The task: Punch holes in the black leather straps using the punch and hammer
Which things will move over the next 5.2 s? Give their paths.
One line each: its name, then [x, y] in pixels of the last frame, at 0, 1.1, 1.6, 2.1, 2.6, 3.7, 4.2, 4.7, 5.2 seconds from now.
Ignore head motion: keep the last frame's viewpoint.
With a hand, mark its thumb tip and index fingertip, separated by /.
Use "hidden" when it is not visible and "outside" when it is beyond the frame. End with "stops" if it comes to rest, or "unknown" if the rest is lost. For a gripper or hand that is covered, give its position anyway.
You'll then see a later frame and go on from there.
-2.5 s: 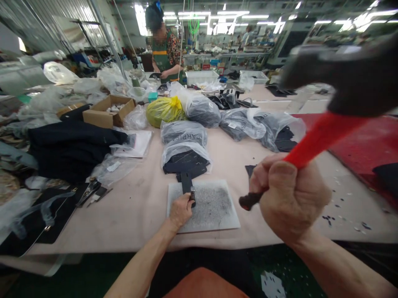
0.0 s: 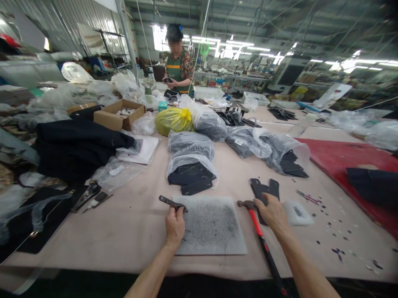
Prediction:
stack of black leather straps: [190, 175] [190, 175] [189, 178] [187, 181] [186, 185] [190, 181] stops
right hand: [253, 198]/[258, 193] [185, 177]/[183, 165] unknown

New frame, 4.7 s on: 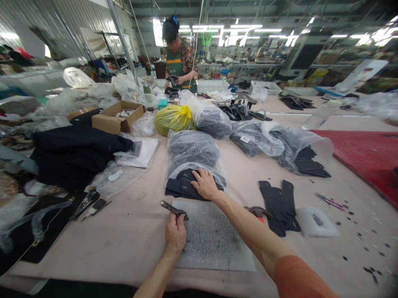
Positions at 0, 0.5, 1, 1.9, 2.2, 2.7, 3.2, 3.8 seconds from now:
stack of black leather straps: [188, 185] [188, 185] [188, 185] [190, 188] [190, 188] [211, 194] [202, 177] [197, 180]
right hand: [192, 181]/[193, 171] [196, 184]/[195, 176] [194, 198]/[194, 190] [194, 198]/[194, 179] [196, 201]/[192, 179] [218, 197]/[205, 190] [192, 164]/[188, 159] [193, 196]/[201, 177]

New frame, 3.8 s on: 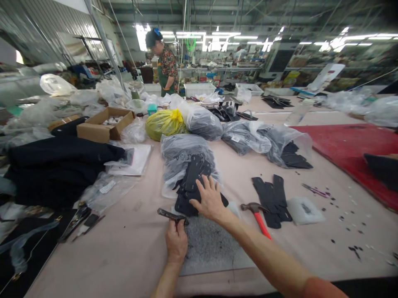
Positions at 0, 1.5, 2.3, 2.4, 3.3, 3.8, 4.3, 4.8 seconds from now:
red-handled claw hammer: [263, 228] [263, 228] [263, 228] [263, 228] [263, 228] [263, 228] [267, 239] [247, 218]
metal hole punch: [172, 216] [172, 215] [192, 210] [193, 210] [198, 210] [200, 208] [204, 209] [203, 210]
stack of black leather straps: [193, 184] [193, 172] stops
left hand: [180, 220]/[181, 219] [182, 221]/[182, 220] [199, 216]/[202, 212] [200, 216]/[203, 213] stops
right hand: [192, 200]/[197, 180] [216, 250]/[211, 232] [210, 257]/[209, 230] [210, 257]/[209, 230] [211, 257]/[210, 229] [249, 241]/[249, 231] [266, 243]/[268, 249] [261, 235]/[272, 245]

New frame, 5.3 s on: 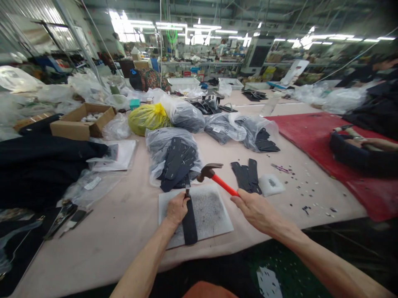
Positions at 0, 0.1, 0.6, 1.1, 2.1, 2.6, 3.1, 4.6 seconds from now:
red-handled claw hammer: [229, 189] [231, 186] [236, 197] stops
metal hole punch: [187, 193] [188, 192] [186, 191] [173, 192] [177, 194] [178, 195] [178, 195] [174, 197]
black leather strap: [189, 220] [189, 220] [189, 220] [189, 218] [191, 221] [190, 219] [190, 219] [185, 194]
right hand: [233, 196]/[238, 204] [233, 191]/[239, 200] [203, 214]/[202, 200] [190, 224]/[188, 213] [190, 200]/[188, 200] [215, 228]/[215, 234] [249, 259]/[242, 252] [190, 214]/[190, 195]

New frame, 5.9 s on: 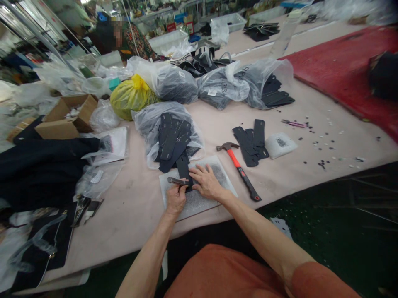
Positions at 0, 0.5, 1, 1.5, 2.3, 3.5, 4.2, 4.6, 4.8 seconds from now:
red-handled claw hammer: [238, 167] [238, 167] [234, 172] [211, 180] [219, 177] [239, 170] stops
metal hole punch: [178, 181] [183, 181] [185, 180] [187, 181] [186, 179] [169, 178] [162, 180] stops
black leather strap: [184, 171] [183, 172] [183, 172] [183, 172] [183, 172] [184, 172] [189, 175] [191, 175] [215, 169]
left hand: [185, 185]/[187, 180] [186, 186]/[189, 181] [186, 187]/[188, 183] [187, 186]/[189, 183] [186, 186]/[188, 183] [177, 181]/[179, 178] [170, 181]/[173, 182] stops
right hand: [194, 186]/[188, 175] [221, 174]/[221, 165] [230, 169]/[232, 174] [222, 191]/[231, 196] [226, 189]/[235, 195] [191, 190]/[190, 187] [193, 180]/[195, 177] [183, 168]/[184, 156] [207, 158]/[205, 153]

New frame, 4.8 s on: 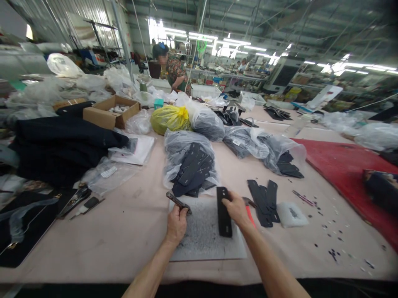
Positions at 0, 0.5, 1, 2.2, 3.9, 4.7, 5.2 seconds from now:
red-handled claw hammer: [251, 216] [251, 216] [251, 216] [251, 216] hidden [244, 213] [254, 205]
metal hole punch: [178, 202] [179, 202] [178, 200] [194, 197] [200, 202] stops
black leather strap: [224, 212] [264, 203] stops
black leather strap: hidden [198, 168] [200, 170] [202, 230] [200, 233] stops
left hand: [185, 208]/[186, 209] [185, 208]/[187, 208] [186, 207]/[187, 207] [200, 204]/[202, 203] stops
right hand: [227, 198]/[224, 192] [192, 175]/[203, 171] [202, 174]/[207, 167] [204, 232]/[205, 215] unknown

